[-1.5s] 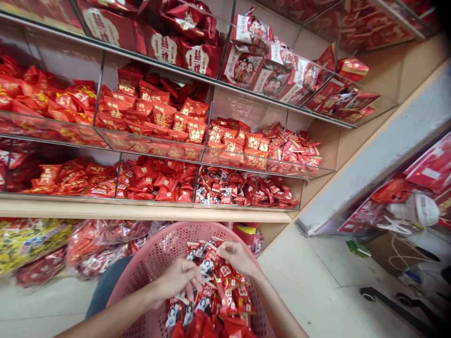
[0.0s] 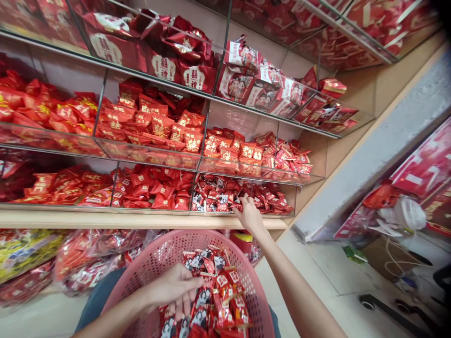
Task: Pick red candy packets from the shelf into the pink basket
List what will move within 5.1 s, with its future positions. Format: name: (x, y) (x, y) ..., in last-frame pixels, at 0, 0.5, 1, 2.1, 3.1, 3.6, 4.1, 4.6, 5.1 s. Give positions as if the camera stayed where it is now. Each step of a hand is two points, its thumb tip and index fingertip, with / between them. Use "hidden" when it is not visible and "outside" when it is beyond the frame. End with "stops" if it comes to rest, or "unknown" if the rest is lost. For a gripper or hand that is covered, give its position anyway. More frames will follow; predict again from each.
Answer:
red candy packet with couple print: (236, 206) (224, 222) (205, 259) (211, 269) (203, 263) hidden hidden hidden hidden
left hand: (209, 279)/(194, 300) (204, 255)/(199, 261) (208, 246)/(207, 252) (203, 264)/(198, 274) (191, 252)/(183, 264) (198, 245)/(188, 257) unknown
right hand: (236, 207)/(239, 200) (230, 213)/(226, 219) (211, 254)/(207, 260) (229, 257)/(226, 272) (225, 286)/(217, 284) (207, 257)/(202, 249) (217, 263)/(210, 265) (215, 267)/(209, 267) (228, 251)/(222, 249)

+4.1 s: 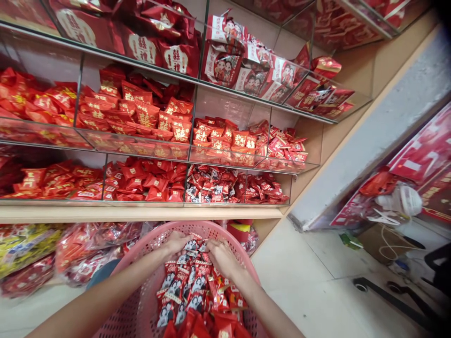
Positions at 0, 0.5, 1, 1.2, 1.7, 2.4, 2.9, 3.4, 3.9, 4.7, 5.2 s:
right hand: (212, 252)/(205, 255) (210, 256)/(204, 256) (222, 240)/(217, 239) (224, 242)/(218, 241) (222, 244)/(217, 246) (221, 248)/(216, 250) (203, 258)/(198, 258) (190, 286)/(191, 280) (190, 285)/(192, 281) (189, 272)/(187, 271) (214, 195)/(224, 193)

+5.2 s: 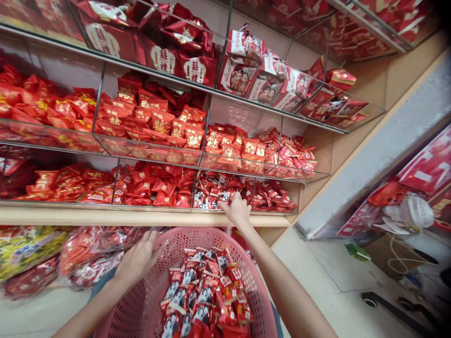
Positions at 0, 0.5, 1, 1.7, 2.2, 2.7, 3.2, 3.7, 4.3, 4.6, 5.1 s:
red candy packet with couple print: hidden (228, 199) (233, 201) (188, 288) (184, 302) (186, 304) hidden hidden hidden hidden hidden
right hand: (223, 201)/(232, 199) (227, 203)/(233, 195) (233, 199)/(234, 199) (193, 288)/(189, 291) (190, 293)/(187, 301) (194, 291)/(194, 298) (155, 319)/(168, 289) (155, 321)/(167, 284) (236, 200)/(236, 198) (237, 194)/(234, 195) (246, 195)/(249, 199)

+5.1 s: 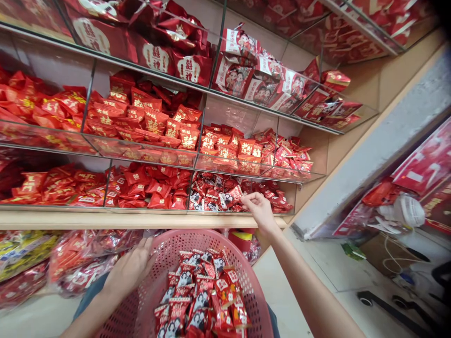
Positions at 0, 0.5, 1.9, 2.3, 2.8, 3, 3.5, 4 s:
red candy packet with couple print: (232, 196) (214, 247) (213, 276) stops
red candy packet with couple print: hidden hidden hidden hidden hidden hidden (225, 207) (216, 222)
right hand: (242, 197)/(245, 200) (223, 238)/(228, 239) (222, 262)/(224, 266) (228, 206)/(231, 206) (221, 208)/(227, 202) (223, 207)/(228, 202) (227, 205)/(233, 204) (219, 229)/(223, 219)

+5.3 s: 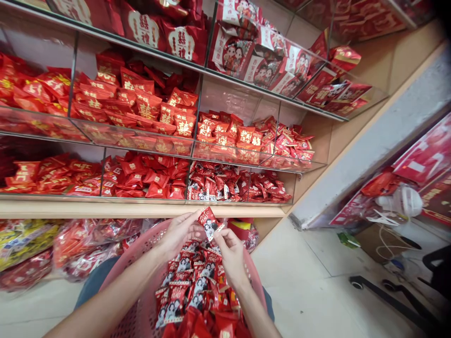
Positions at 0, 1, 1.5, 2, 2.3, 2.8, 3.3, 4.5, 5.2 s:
red candy packet with couple print: (209, 223) (198, 249) (200, 250) (199, 252) (198, 252) (198, 252) (198, 252) hidden hidden
red candy packet with couple print: hidden hidden hidden hidden hidden hidden (233, 190) (185, 243) (185, 252)
left hand: (202, 214)/(206, 219) (203, 250)/(193, 242) (201, 251)/(198, 250) (199, 247)/(194, 234) (172, 225)/(175, 220) (168, 233)/(171, 226) (167, 234)/(172, 226) (181, 230)/(176, 238) (185, 237)/(178, 247)
right hand: (216, 232)/(215, 239) (224, 232)/(221, 237) (223, 233)/(221, 238) (225, 231)/(222, 238) (224, 229)/(221, 235) (222, 192)/(229, 190) (235, 186)/(235, 191) (185, 256)/(187, 262) (189, 254)/(194, 236)

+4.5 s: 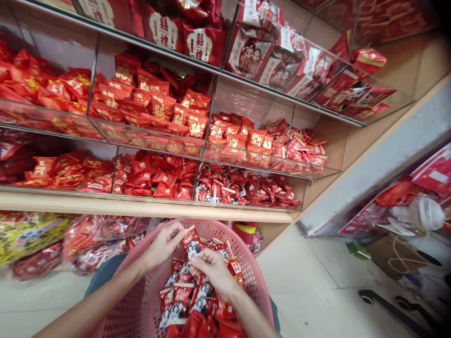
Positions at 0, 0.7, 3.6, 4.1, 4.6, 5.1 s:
red candy packet with couple print: (192, 244) (192, 254) (199, 245) (198, 245) hidden hidden
red candy packet with couple print: hidden hidden hidden (240, 195) (208, 232) (211, 232)
left hand: (187, 231)/(182, 239) (192, 238)/(184, 248) (199, 237)/(194, 242) (200, 226)/(197, 233) (204, 231)/(205, 226) (204, 227)/(200, 232)
right hand: (192, 257)/(193, 264) (196, 256)/(200, 237) (231, 188)/(232, 185) (238, 189)/(234, 192) (219, 225)/(216, 220) (221, 227)/(219, 236)

